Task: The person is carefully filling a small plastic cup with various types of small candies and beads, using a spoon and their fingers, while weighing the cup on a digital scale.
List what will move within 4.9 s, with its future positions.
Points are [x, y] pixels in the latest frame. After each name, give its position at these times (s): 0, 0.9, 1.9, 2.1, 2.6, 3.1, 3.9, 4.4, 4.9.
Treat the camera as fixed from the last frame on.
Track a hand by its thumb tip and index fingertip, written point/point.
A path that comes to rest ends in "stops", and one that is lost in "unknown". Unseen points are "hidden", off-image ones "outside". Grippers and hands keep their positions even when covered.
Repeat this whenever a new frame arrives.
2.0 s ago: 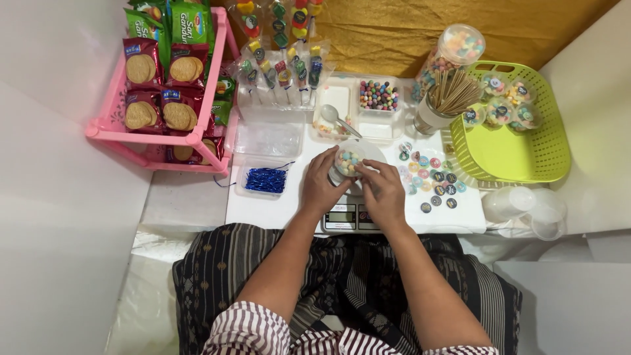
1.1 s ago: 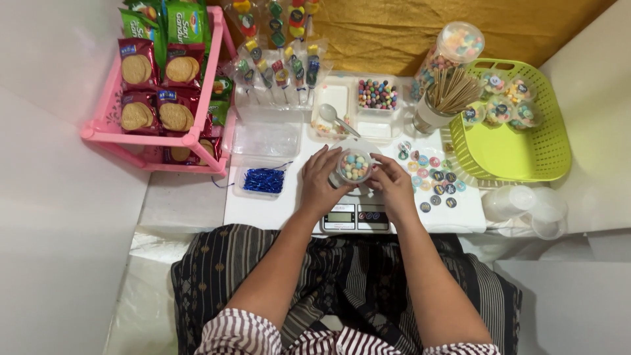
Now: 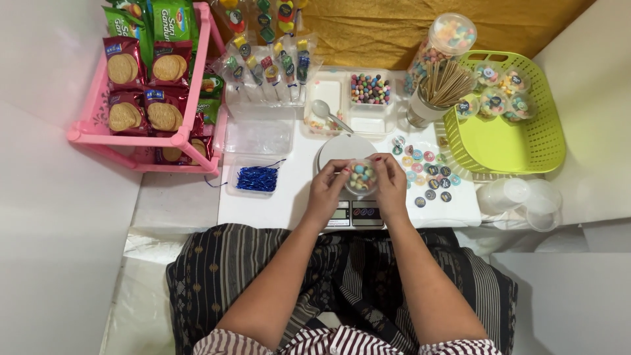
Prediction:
small clear lidded cup of pastel candies: [361, 177] [363, 180] [365, 175] [366, 175] [365, 168] [348, 165] stops
small round pink sticker: [408, 150] [408, 150] [408, 150] [408, 150] [408, 150] [408, 150] [413, 154] [408, 150] [362, 163]
left hand: [348, 171]/[353, 163] [360, 158]/[357, 168] [363, 154]/[360, 169] [362, 154]/[360, 169] [357, 156]/[357, 156] [344, 154]/[341, 141] [401, 204]/[400, 182] [399, 200]/[400, 181] [343, 167]/[336, 152]
right hand: [376, 157]/[367, 159] [378, 161]/[367, 169] [376, 158]/[368, 167] [377, 158]/[369, 168] [386, 156]/[371, 154] [423, 156]/[423, 147] [417, 159]/[415, 156] [410, 153]/[409, 149] [365, 167]/[364, 161]

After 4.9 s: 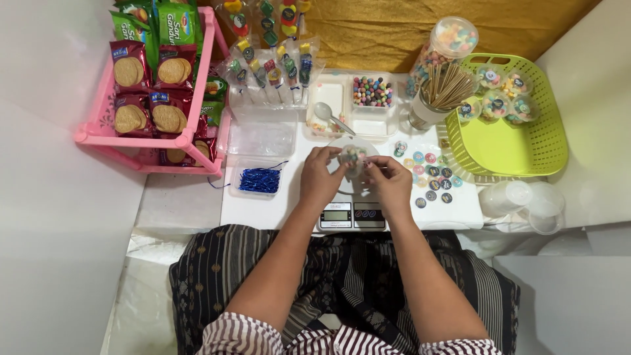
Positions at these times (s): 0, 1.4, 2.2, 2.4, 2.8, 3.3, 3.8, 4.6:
small clear lidded cup of pastel candies: [352, 161] [359, 163] [364, 167] [363, 167] [360, 166] [368, 168] [366, 168] [358, 167]
left hand: [346, 167]/[339, 151] [357, 165]/[349, 151] [361, 175]/[357, 155] [359, 174]/[355, 155] [357, 169]/[352, 152] [364, 173]/[358, 157] [361, 167]/[356, 156] [357, 168]/[349, 156]
right hand: [368, 166]/[367, 161] [364, 163]/[365, 156] [367, 166]/[371, 150] [368, 165]/[367, 151] [359, 174]/[364, 149] [373, 165]/[372, 152] [372, 162]/[369, 151] [365, 165]/[363, 151]

